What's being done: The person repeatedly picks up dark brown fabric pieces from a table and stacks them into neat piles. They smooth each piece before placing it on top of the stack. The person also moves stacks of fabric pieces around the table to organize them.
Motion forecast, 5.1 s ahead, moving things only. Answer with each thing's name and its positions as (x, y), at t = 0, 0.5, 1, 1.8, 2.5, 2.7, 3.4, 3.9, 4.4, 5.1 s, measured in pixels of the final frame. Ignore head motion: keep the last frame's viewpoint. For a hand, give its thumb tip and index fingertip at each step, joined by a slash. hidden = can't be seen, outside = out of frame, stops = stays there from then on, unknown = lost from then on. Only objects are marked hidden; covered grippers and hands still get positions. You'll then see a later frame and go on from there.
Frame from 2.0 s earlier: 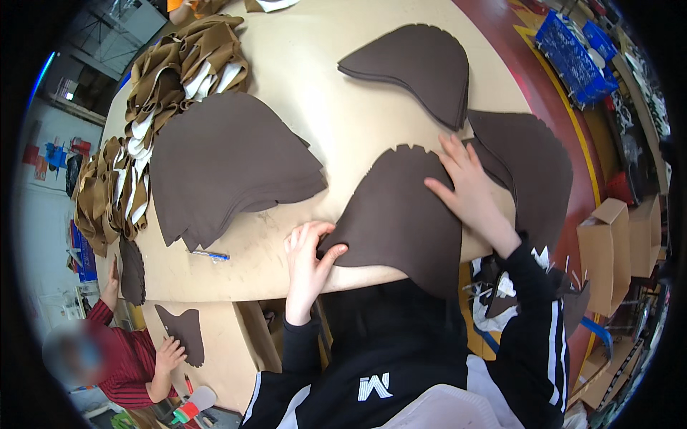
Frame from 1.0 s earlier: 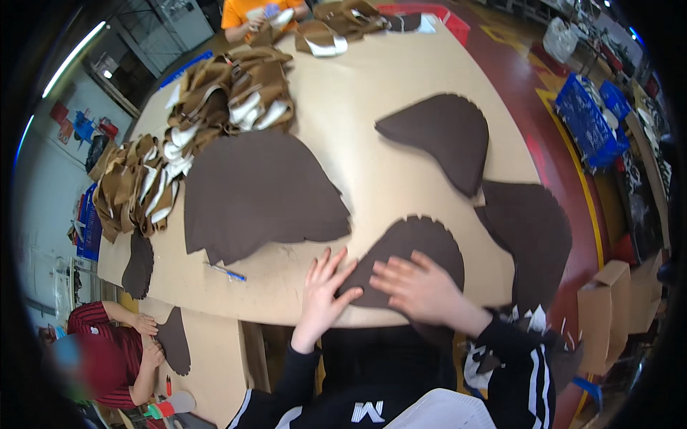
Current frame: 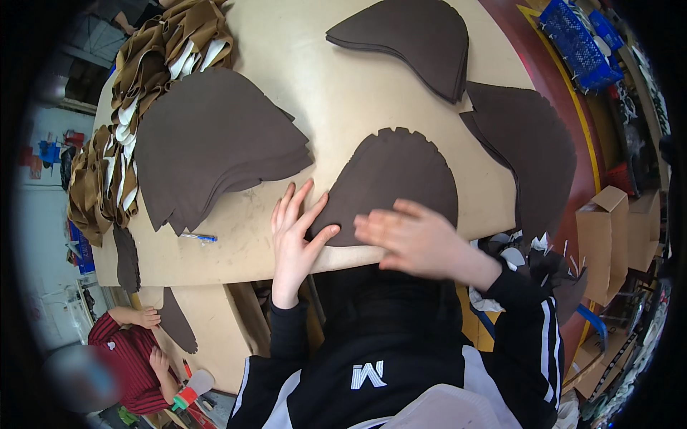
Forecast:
dark brown fabric piece: (395, 191) (395, 191) (393, 198) (390, 191) (393, 185) (392, 189) (337, 168) (211, 138) (211, 138) hidden
dark brown fabric piece: hidden hidden hidden hidden hidden hidden (428, 184) (390, 202) (388, 204) (200, 129)
left hand: (336, 228)/(325, 196) (337, 230)/(326, 196) (340, 248)/(325, 200) (341, 231)/(324, 194) (342, 230)/(325, 193) (340, 232)/(323, 195) (261, 222)/(261, 208) (330, 253)/(312, 208) (330, 247)/(308, 211) (144, 207)/(125, 205)
right hand: (381, 265)/(360, 231) (378, 261)/(356, 236) (440, 203)/(454, 166) (375, 221)/(354, 197) (375, 254)/(359, 208) (380, 283)/(356, 246) (391, 292)/(361, 258) (375, 293)/(359, 244) (360, 269)/(356, 213) (387, 191)/(385, 149)

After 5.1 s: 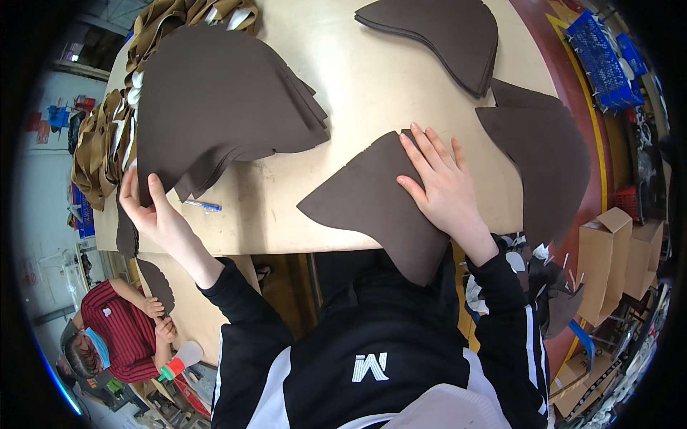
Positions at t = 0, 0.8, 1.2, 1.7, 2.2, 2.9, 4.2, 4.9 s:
dark brown fabric piece: (386, 198) (388, 196) (235, 104) (226, 94) (226, 94) hidden hidden hidden
dark brown fabric piece: hidden hidden (375, 181) (379, 188) (372, 205) (214, 109) hidden hidden
large pile of dark brown fabric pieces: (231, 134) (231, 134) (231, 134) (231, 134) (231, 134) (220, 112) (202, 112) (202, 112)
left hand: (151, 171)/(131, 168) (328, 206)/(320, 187) (201, 179)/(173, 169) (331, 207)/(323, 174) (316, 192)/(314, 179) (317, 150)/(354, 112) (377, 133)/(388, 106) (379, 117)/(382, 100)
right hand: (402, 178)/(404, 135) (381, 214)/(384, 162) (378, 259)/(362, 208) (353, 285)/(339, 238) (382, 319)/(355, 303) (416, 184)/(418, 150) (457, 150)/(462, 111) (507, 24)/(504, 39)

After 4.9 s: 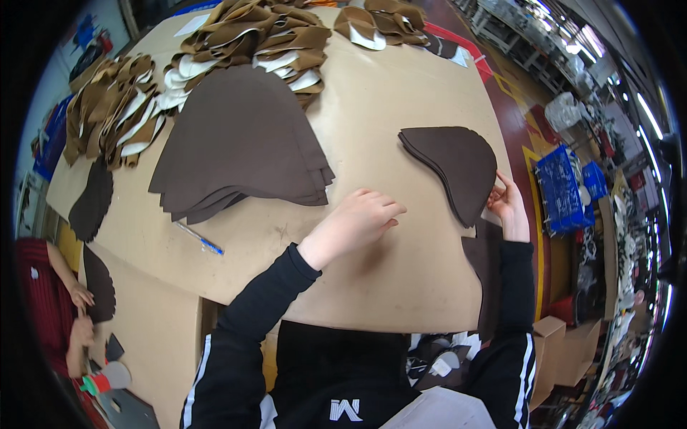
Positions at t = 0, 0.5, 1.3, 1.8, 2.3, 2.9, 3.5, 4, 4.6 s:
small stack of dark brown fabric pieces: (458, 164) (443, 162) (389, 274) (391, 269) (393, 267) (399, 276) (389, 271) (396, 273) (390, 265)
dark brown fabric piece: hidden hidden (385, 272) (384, 266) (394, 264) (386, 262) (257, 141) (257, 141) hidden
dark brown fabric piece: hidden hidden hidden hidden hidden hidden (390, 266) (394, 268) (260, 144)
left hand: (393, 224)/(400, 212) (390, 219)/(397, 207) (330, 289)/(322, 254) (335, 285)/(328, 252) (331, 284)/(325, 253) (304, 269)/(311, 254) (326, 289)/(319, 251) (328, 269)/(335, 251) (304, 284)/(302, 252)
right hand: (497, 168)/(490, 178) (458, 175)/(467, 171) (416, 304)/(424, 269) (423, 239)/(423, 214) (358, 360)/(340, 320) (379, 370)/(354, 353) (362, 372)/(342, 332) (364, 368)/(353, 329) (345, 340)/(348, 290)

